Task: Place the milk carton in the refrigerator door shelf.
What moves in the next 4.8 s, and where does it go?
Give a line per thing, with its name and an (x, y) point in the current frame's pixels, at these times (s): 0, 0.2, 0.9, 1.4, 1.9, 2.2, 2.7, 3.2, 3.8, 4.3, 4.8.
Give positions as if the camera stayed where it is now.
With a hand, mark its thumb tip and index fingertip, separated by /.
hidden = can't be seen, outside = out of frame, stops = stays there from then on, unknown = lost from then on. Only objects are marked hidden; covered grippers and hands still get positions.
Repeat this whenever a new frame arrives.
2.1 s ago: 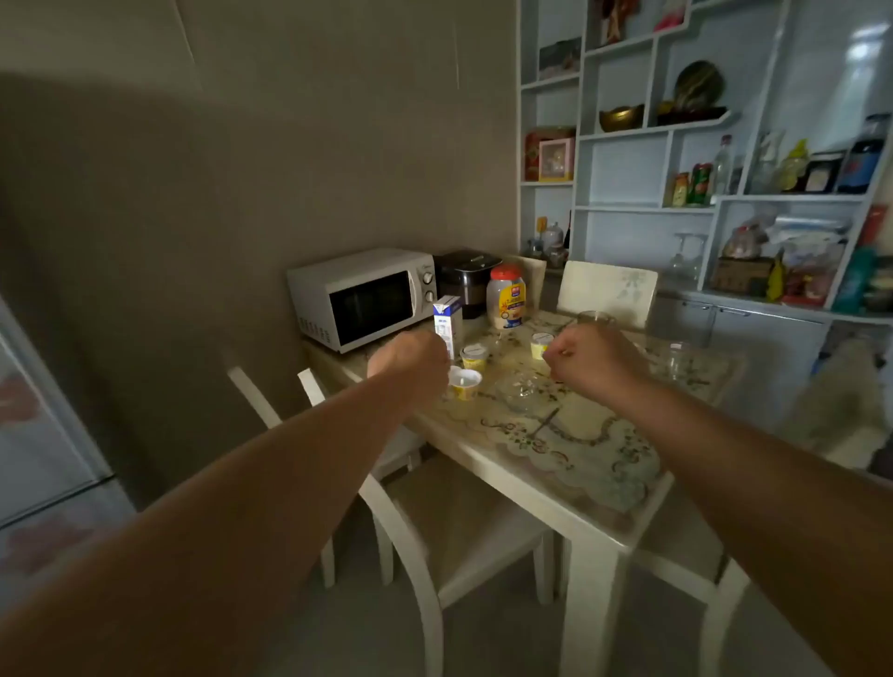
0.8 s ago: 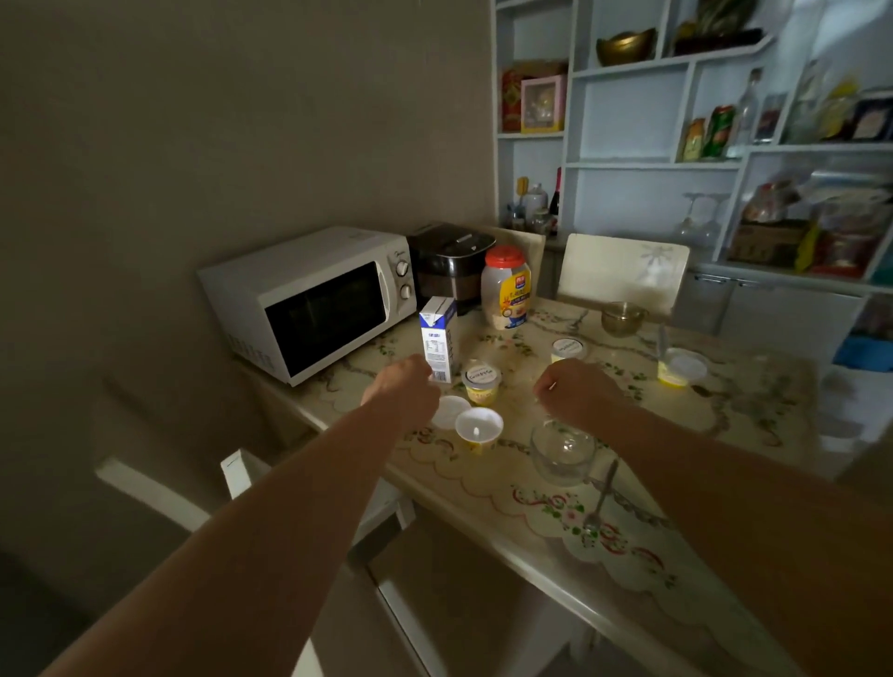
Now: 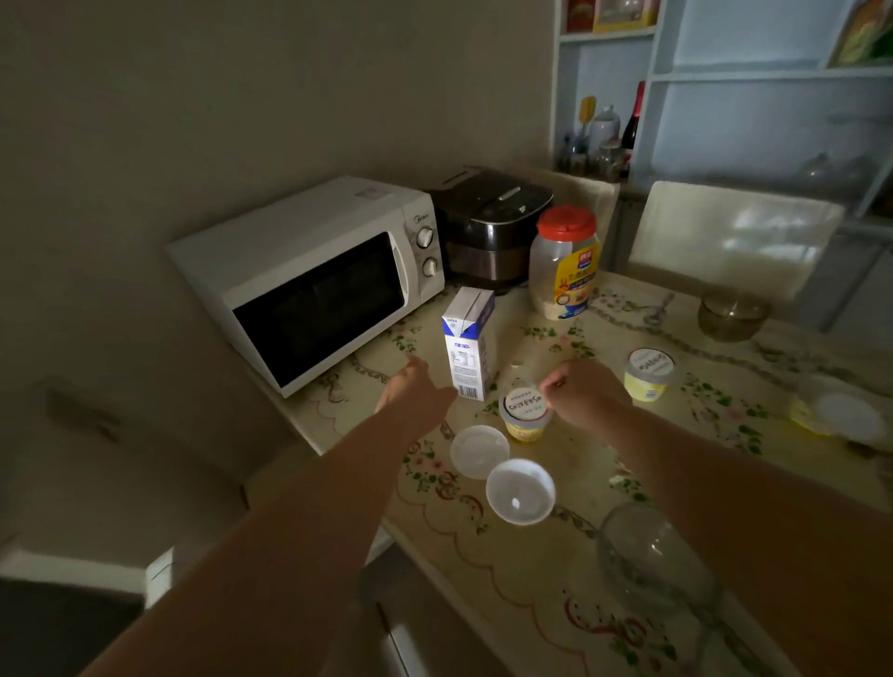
white and blue milk carton: (470, 343) (470, 343) (467, 341) (466, 342) (425, 344) (375, 378) outside hidden hidden hidden hidden
left hand: (452, 386)/(425, 365) (473, 378)/(439, 366) (494, 363)/(453, 359) (486, 354)/(459, 350) (446, 355)/(414, 353) (396, 389)/(357, 388) outside unknown
right hand: (554, 384)/(539, 390) (555, 370)/(540, 376) (555, 372)/(544, 372) (538, 366)/(527, 369) (504, 365)/(488, 368) (463, 400)/(445, 409) (239, 625)/(243, 643) outside unknown

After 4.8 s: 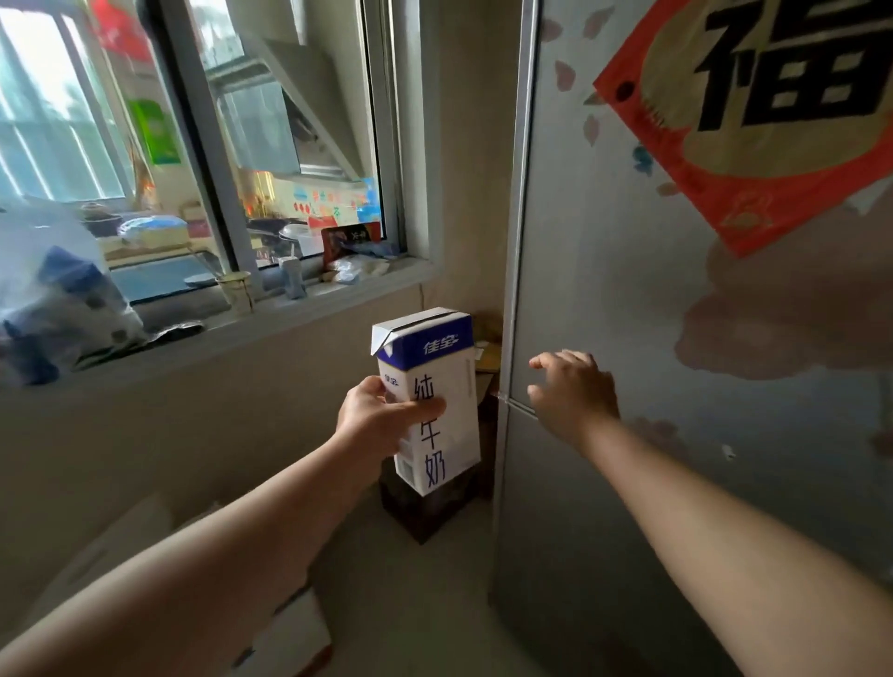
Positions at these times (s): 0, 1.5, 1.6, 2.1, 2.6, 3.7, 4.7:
white and blue milk carton: (428, 399) (412, 306) (408, 308) (400, 314) (376, 330) (350, 414) (579, 431)
upper refrigerator door with red decoration: (726, 209) (692, 220) (694, 228) (736, 235) (771, 230) (879, 339) outside
left hand: (446, 411)/(414, 391) (416, 313)/(406, 304) (410, 314)/(402, 305) (399, 320)/(394, 308) (371, 334)/(369, 321) (330, 431)/(346, 399) (559, 463)/(564, 419)
right hand: (536, 382)/(534, 359) (506, 278)/(511, 263) (502, 284)/(508, 266) (472, 312)/(453, 252) (443, 357)/(452, 345) (417, 604)/(419, 590) outside

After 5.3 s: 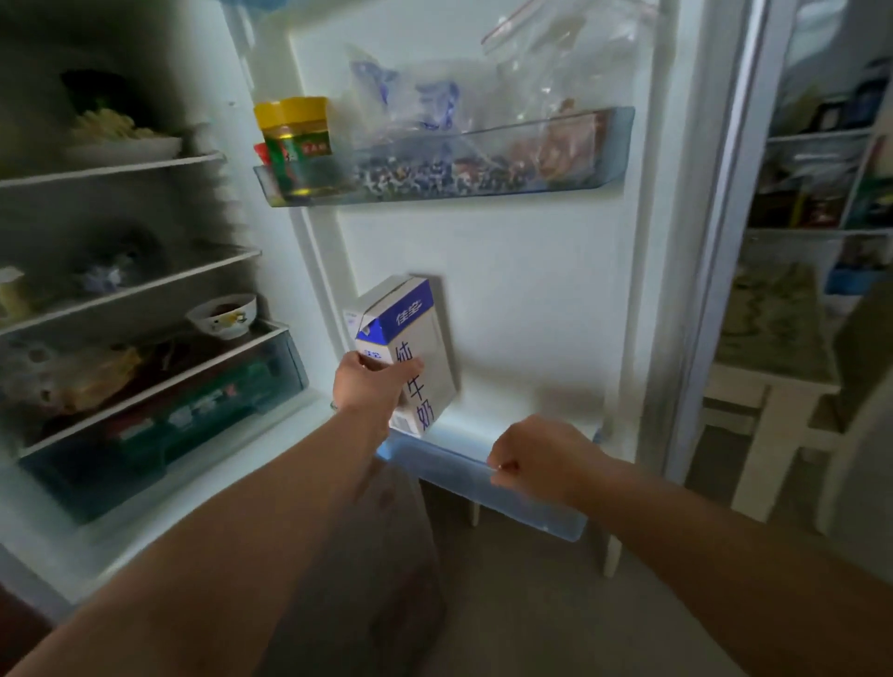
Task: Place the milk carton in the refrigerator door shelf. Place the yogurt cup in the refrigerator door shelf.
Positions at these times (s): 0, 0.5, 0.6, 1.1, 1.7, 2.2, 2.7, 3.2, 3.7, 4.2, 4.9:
white and blue milk carton: (403, 355) (419, 390) (421, 392) (422, 389) (429, 389) (429, 389) (429, 389) hidden hidden hidden hidden
left hand: (419, 363)/(386, 367) (438, 400)/(396, 388) (434, 403)/(381, 384) (437, 403)/(374, 385) (474, 407)/(459, 421) (700, 431)/(701, 454) (839, 389)/(850, 399) (795, 320)/(803, 327) (724, 283)/(726, 288) (691, 261)/(685, 267) (625, 254)/(625, 258)
right hand: (500, 467)/(503, 477) (518, 438)/(517, 450) (515, 439)/(509, 447) (517, 435)/(507, 437) (571, 441)/(552, 442) (797, 473)/(769, 471) outside outside/(873, 340) (802, 285)/(786, 290) (773, 261)/(758, 268) (676, 263)/(673, 261)

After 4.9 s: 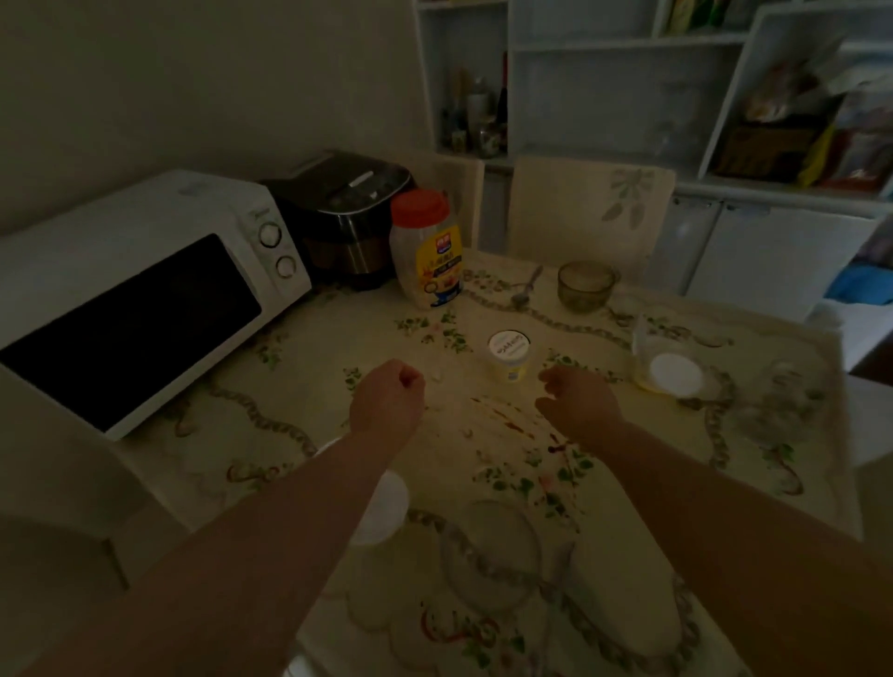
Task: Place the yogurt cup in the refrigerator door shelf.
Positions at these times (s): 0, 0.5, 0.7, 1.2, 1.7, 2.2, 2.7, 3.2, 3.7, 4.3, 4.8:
yellow yogurt cup with printed lid: (390, 417) (390, 417) (390, 417) (390, 417) (388, 411) (394, 408) (384, 416) outside outside hidden hidden
yellow yogurt cup with printed lid: (509, 355) (509, 355) (509, 353) (511, 355) (474, 374) (466, 388) (470, 402) (486, 590) outside hidden hidden
left hand: (414, 372)/(416, 376) (388, 354)/(397, 354) (380, 357)/(388, 356) (358, 363)/(365, 356) (408, 427)/(362, 372) (404, 430)/(375, 377) (404, 445)/(354, 380) outside/(255, 629) outside unknown
right hand: (539, 398)/(541, 372) (499, 372)/(537, 327) (490, 374)/(532, 324) (488, 373)/(527, 332) (451, 395)/(489, 344) (443, 411)/(480, 355) (447, 440)/(487, 365) outside/(502, 548) outside unknown

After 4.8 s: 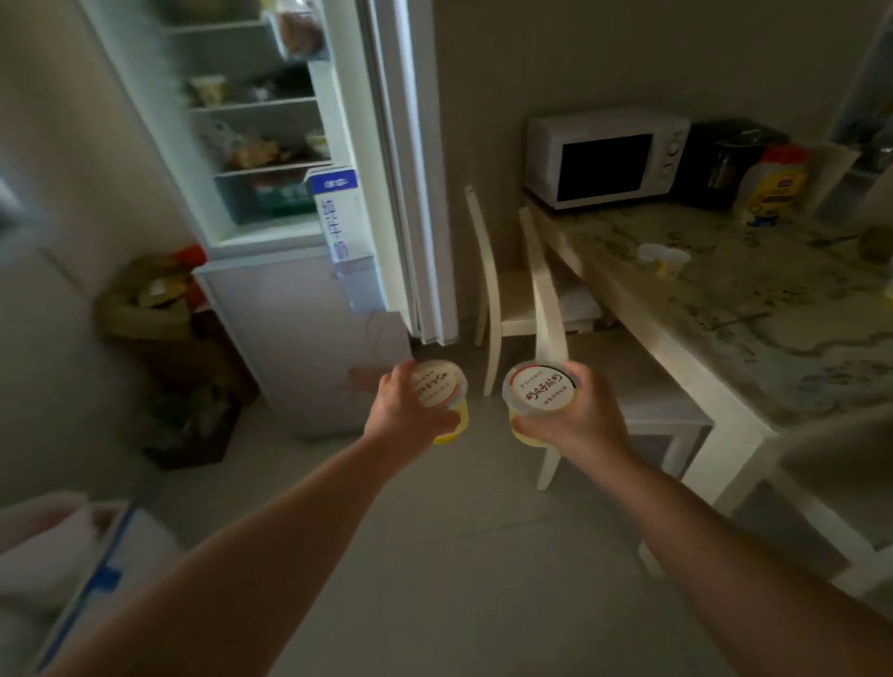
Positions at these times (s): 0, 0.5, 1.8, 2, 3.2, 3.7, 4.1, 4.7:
yellow yogurt cup with printed lid: (440, 395) (240, 372) (300, 198) (327, 207) (349, 247) (316, 232) stops
yellow yogurt cup with printed lid: (540, 398) (340, 361) (331, 221) (329, 220) (336, 228) (344, 228) (357, 247) (353, 252)
left hand: (454, 413)/(412, 355) (253, 387)/(215, 335) (315, 214)/(309, 181) (341, 225)/(342, 191) (363, 263)/(372, 235) (340, 218)/(353, 207) (325, 214)/(337, 207) (331, 219)/(340, 212)
right hand: (508, 424)/(556, 366) (303, 390)/(363, 327) (309, 237)/(351, 206) (311, 235)/(345, 210) (315, 242)/(361, 209) (326, 241)/(369, 210) (337, 249)/(385, 232) (334, 259)/(373, 254)

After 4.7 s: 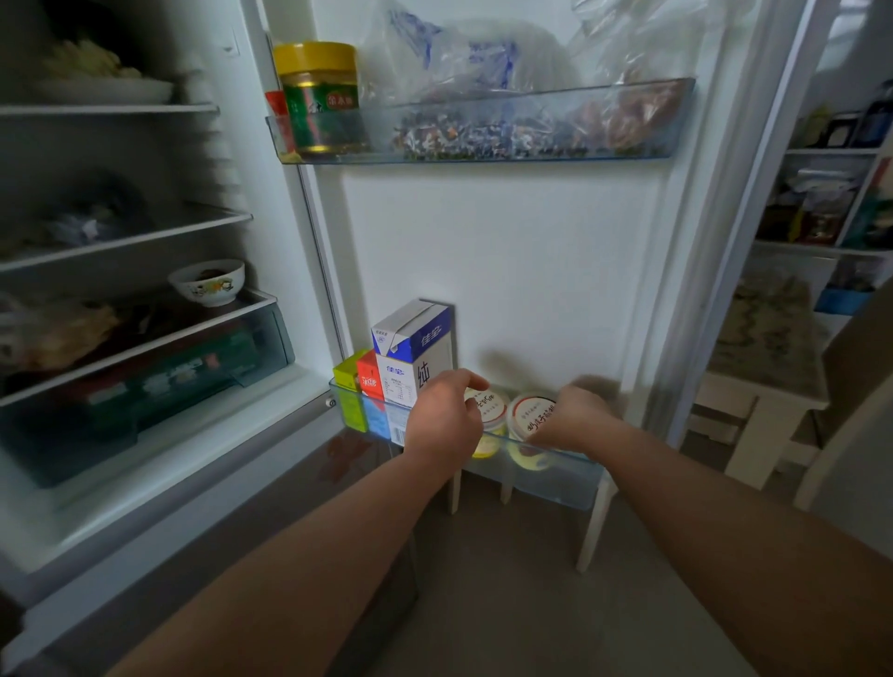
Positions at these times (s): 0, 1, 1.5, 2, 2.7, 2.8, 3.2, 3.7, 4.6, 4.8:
upper refrigerator door with red decoration: (502, 216) (502, 216) (502, 216) (490, 201) (483, 213) (483, 209) (485, 226) (437, 241) (199, 272) (201, 256)
yellow yogurt cup with printed lid: (532, 427) (547, 451) (547, 451) (547, 451) (547, 451) (547, 451) (547, 451) (547, 451) hidden hidden
left hand: (472, 394)/(480, 378) (486, 389)/(498, 372) (555, 380)/(573, 364) (623, 373)/(602, 338) (590, 418)/(562, 388) (591, 422)/(569, 392) (569, 482)/(550, 446) (468, 628)/(452, 564) outside (69, 676)/outside
right hand: (515, 452)/(553, 415) (530, 435)/(544, 406) (670, 420)/(658, 405) (708, 379)/(743, 307) (681, 377)/(717, 317) (689, 371)/(712, 326) (686, 417)/(711, 371) (597, 532)/(638, 473) outside/(274, 603) (297, 589)/(249, 574)

